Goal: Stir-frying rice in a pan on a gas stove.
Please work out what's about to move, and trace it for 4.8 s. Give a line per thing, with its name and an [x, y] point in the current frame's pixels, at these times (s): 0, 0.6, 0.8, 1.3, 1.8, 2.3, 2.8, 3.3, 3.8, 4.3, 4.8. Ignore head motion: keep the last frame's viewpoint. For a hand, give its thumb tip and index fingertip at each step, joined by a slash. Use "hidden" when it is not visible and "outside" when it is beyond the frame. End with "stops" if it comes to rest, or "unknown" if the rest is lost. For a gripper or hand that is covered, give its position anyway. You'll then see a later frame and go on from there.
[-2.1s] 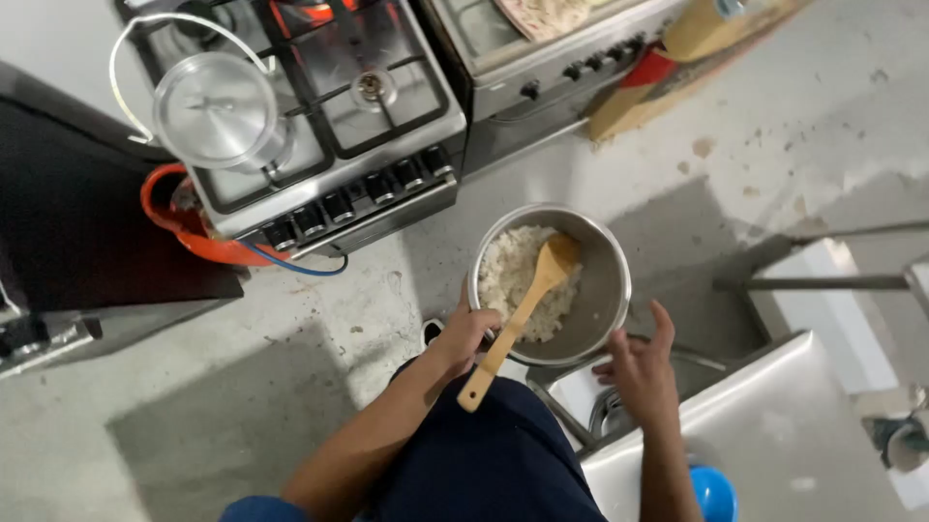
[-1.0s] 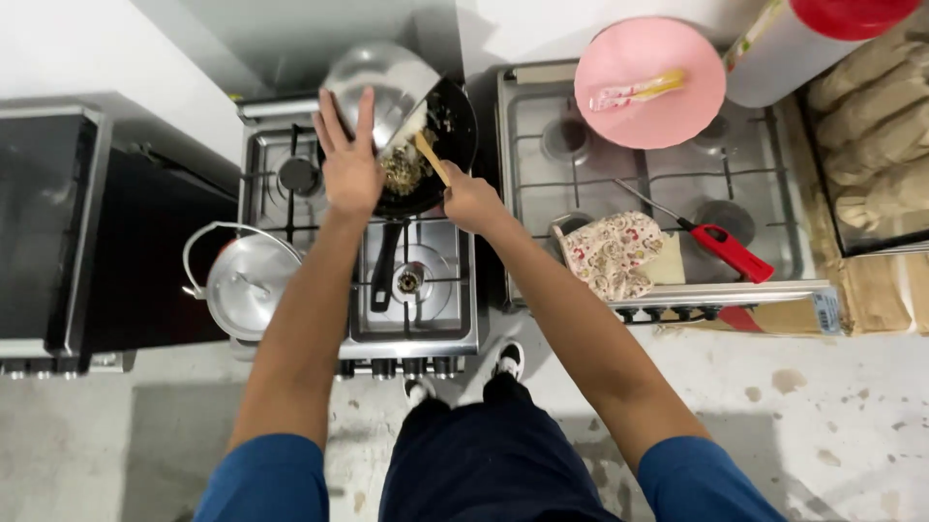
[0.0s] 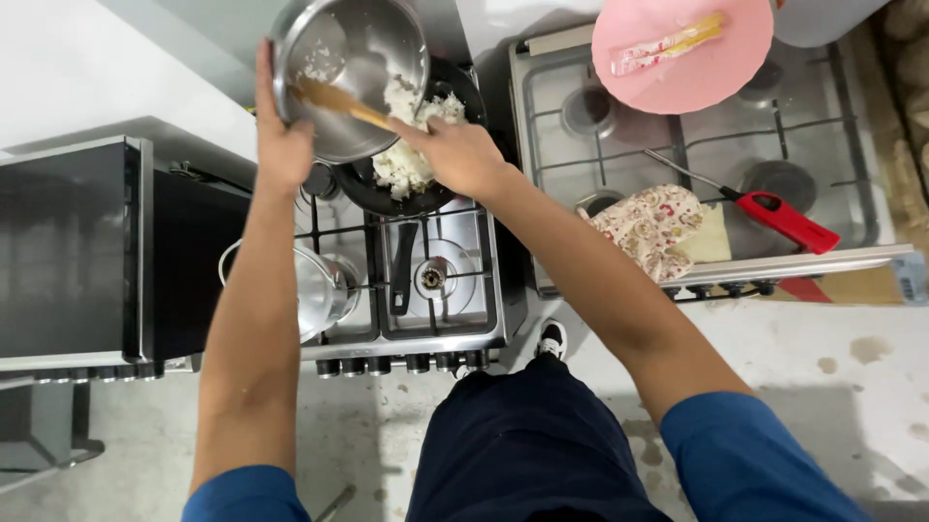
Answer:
steel pot: [350, 73] [365, 82] [363, 76] [347, 73] [321, 97] [309, 112] [280, 144] [297, 116] [340, 84] [317, 83] [309, 76]
wooden spoon: [369, 116] [398, 106] [451, 106] [446, 134] [451, 121] [392, 85] [348, 103] [407, 151] [423, 103] [410, 126] [416, 112]
left hand: [308, 129]/[261, 37] [298, 133]/[292, 42] [313, 134]/[339, 73] [319, 137]/[288, 65] [319, 161]/[317, 104] [296, 171]/[244, 149] [215, 157]/[247, 169] [266, 93]/[247, 110] [333, 76]/[312, 97] [311, 77]/[295, 94] [245, 69]/[239, 54]
right hand: [421, 148]/[389, 114] [456, 134]/[406, 97] [477, 139]/[444, 88] [495, 163]/[464, 132] [499, 160]/[470, 124] [463, 146]/[439, 105] [432, 151]/[391, 115] [479, 168]/[433, 148] [480, 133]/[442, 101] [489, 158]/[437, 121] [488, 122]/[428, 103]

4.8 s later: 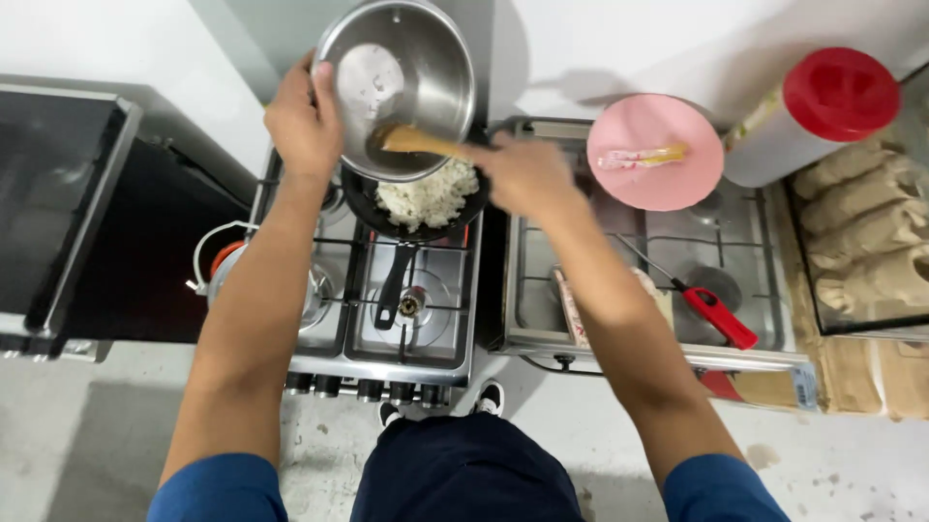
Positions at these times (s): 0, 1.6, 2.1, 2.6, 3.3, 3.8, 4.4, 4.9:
steel pot: [395, 88] [222, 61] [391, 100] [490, 467] outside outside hidden hidden
wooden spoon: [447, 148] [446, 203] [424, 191] outside outside outside [427, 181] [442, 145]
black frying pan: [418, 183] [418, 183] [418, 183] [418, 183] [418, 183] [418, 183] [417, 164] [419, 185]
left hand: [322, 68]/[315, 56] [241, 40]/[246, 38] [369, 68]/[381, 64] unknown
right hand: [508, 171]/[458, 143] [461, 237]/[457, 199] [445, 244]/[451, 226] outside outside outside [444, 156]/[444, 147] [445, 116]/[451, 150]

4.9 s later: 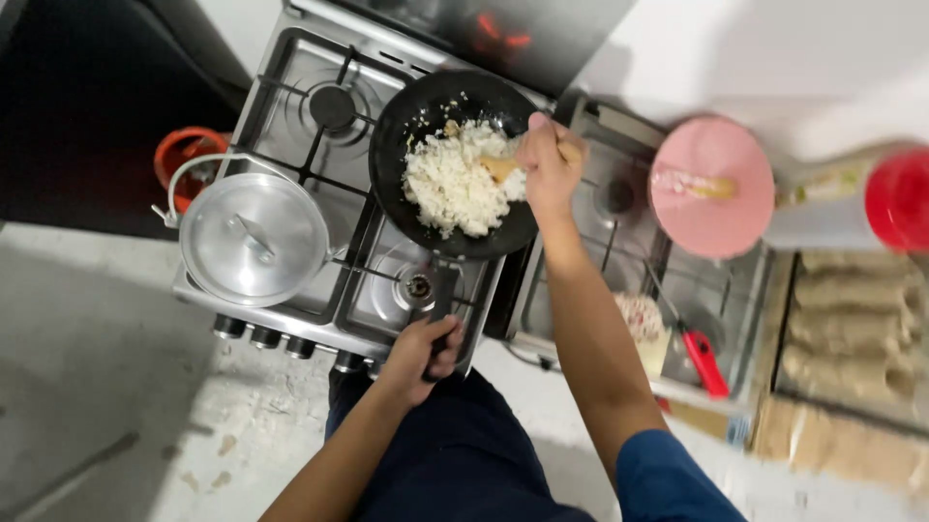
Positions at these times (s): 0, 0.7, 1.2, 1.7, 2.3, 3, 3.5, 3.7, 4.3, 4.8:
wooden spoon: [530, 158] [513, 148] [589, 147] [492, 200] [482, 208] [534, 194] [600, 159] [665, 151] [627, 180] [656, 199]
black frying pan: [462, 167] [462, 174] [470, 179] [468, 175] [467, 170] [467, 170] [470, 167] [483, 125] [456, 170] [463, 174]
left hand: [450, 316]/[458, 328] [445, 308]/[459, 327] [441, 312]/[455, 332] [435, 309]/[451, 328] [439, 297]/[456, 312] [445, 303]/[459, 346] [456, 299]/[470, 326] [487, 250]/[500, 277] [457, 307]/[469, 331] [437, 302]/[444, 331]
right hand: [546, 125]/[539, 169] [525, 122]/[530, 156] [661, 101]/[651, 144] [490, 206]/[507, 234] [517, 202]/[508, 230] [598, 238]/[590, 223] [656, 223]/[647, 214] [719, 233]/[701, 235] [675, 252]/[665, 239] [685, 295]/[680, 287]

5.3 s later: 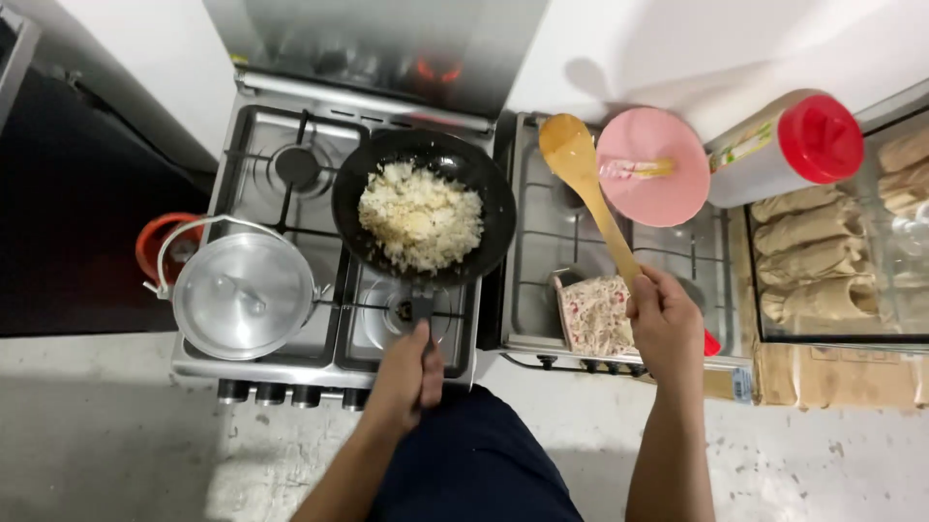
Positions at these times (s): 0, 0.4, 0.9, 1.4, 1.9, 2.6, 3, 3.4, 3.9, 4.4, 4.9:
wooden spoon: [599, 207] [600, 185] [471, 224] [452, 198] [552, 163] [578, 184] [608, 184] [612, 191] [610, 184] [590, 172] [470, 183]
black frying pan: [424, 209] [429, 175] [419, 182] [417, 179] [422, 162] [424, 177] [426, 185] [428, 156] [426, 209] [435, 177] [425, 186]
left hand: [421, 316]/[432, 339] [419, 286]/[429, 315] [409, 292]/[422, 315] [411, 291]/[428, 310] [420, 278]/[430, 306] [415, 282]/[423, 310] [413, 301]/[429, 327] [417, 291]/[432, 316] [416, 329]/[427, 354] [420, 293]/[433, 315] [413, 299]/[425, 319]
right hand: [638, 279]/[634, 271] [630, 261]/[633, 257] [514, 249]/[494, 232] [494, 236]/[484, 211] [592, 246]/[597, 229] [612, 261]/[614, 239] [635, 264]/[639, 243] [637, 260]/[638, 239] [637, 269]/[640, 246] [619, 254]/[621, 233] [514, 213]/[503, 203]

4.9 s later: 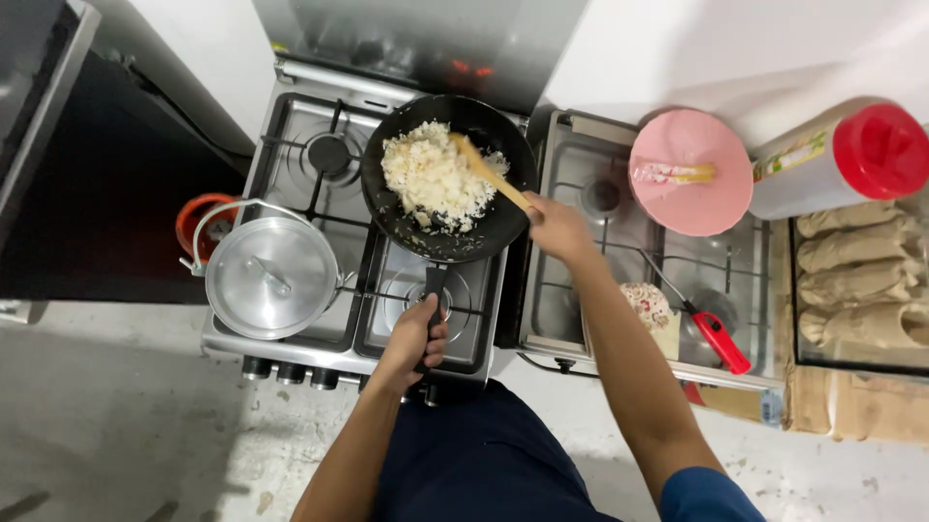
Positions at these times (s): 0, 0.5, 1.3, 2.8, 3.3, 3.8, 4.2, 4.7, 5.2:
wooden spoon: [496, 178] [525, 158] [486, 185] [506, 139] [473, 203] [494, 200] [492, 209] [495, 225] [546, 157]
black frying pan: [450, 180] [442, 178] [449, 175] [433, 178] [444, 175] [448, 176] [430, 177] [428, 174] [438, 161]
left hand: [431, 292]/[442, 313] [408, 285]/[426, 303] [420, 283]/[439, 297] [418, 287]/[436, 303] [426, 290]/[444, 300] [426, 282]/[443, 298] [411, 284]/[430, 298] [420, 285]/[439, 300] [429, 277]/[442, 298]
right hand: [540, 212]/[529, 201] [573, 196]/[574, 188] [558, 203]/[517, 187] [550, 170]/[538, 156] [544, 221]/[515, 206] [549, 226]/[521, 197] [543, 228]/[539, 228] [557, 248]/[543, 240] [602, 225]/[600, 201]

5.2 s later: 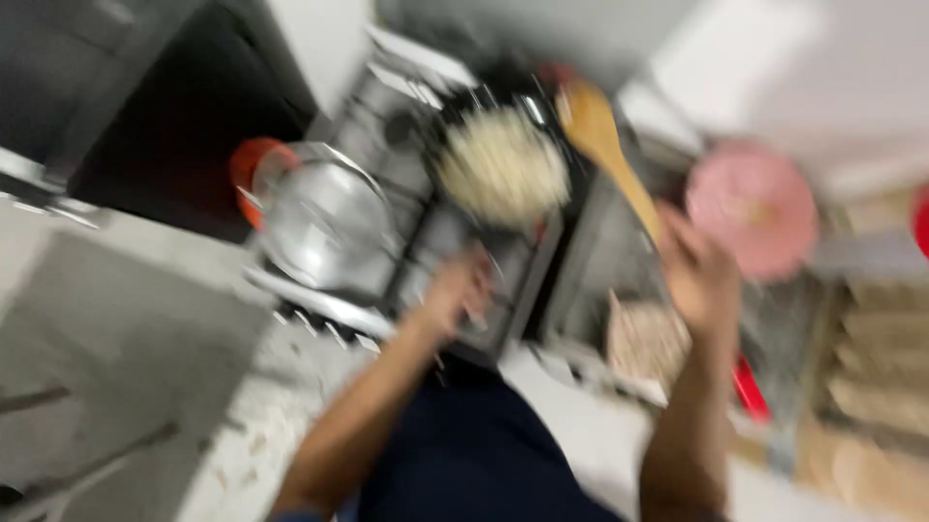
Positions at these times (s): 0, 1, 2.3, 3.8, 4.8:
wooden spoon: [618, 171] [663, 181] [618, 268] [561, 201] [580, 169]
black frying pan: [508, 157] [516, 165] [498, 211] [527, 176] [500, 184]
left hand: [475, 266]/[483, 288] [475, 277]/[486, 299] [455, 299]/[460, 330] [451, 324]/[468, 299] [466, 284]/[478, 302]
right hand: [660, 247]/[662, 225] [691, 268]/[697, 244] [631, 339]/[640, 333] [607, 248]/[607, 235] [637, 224]/[625, 203]

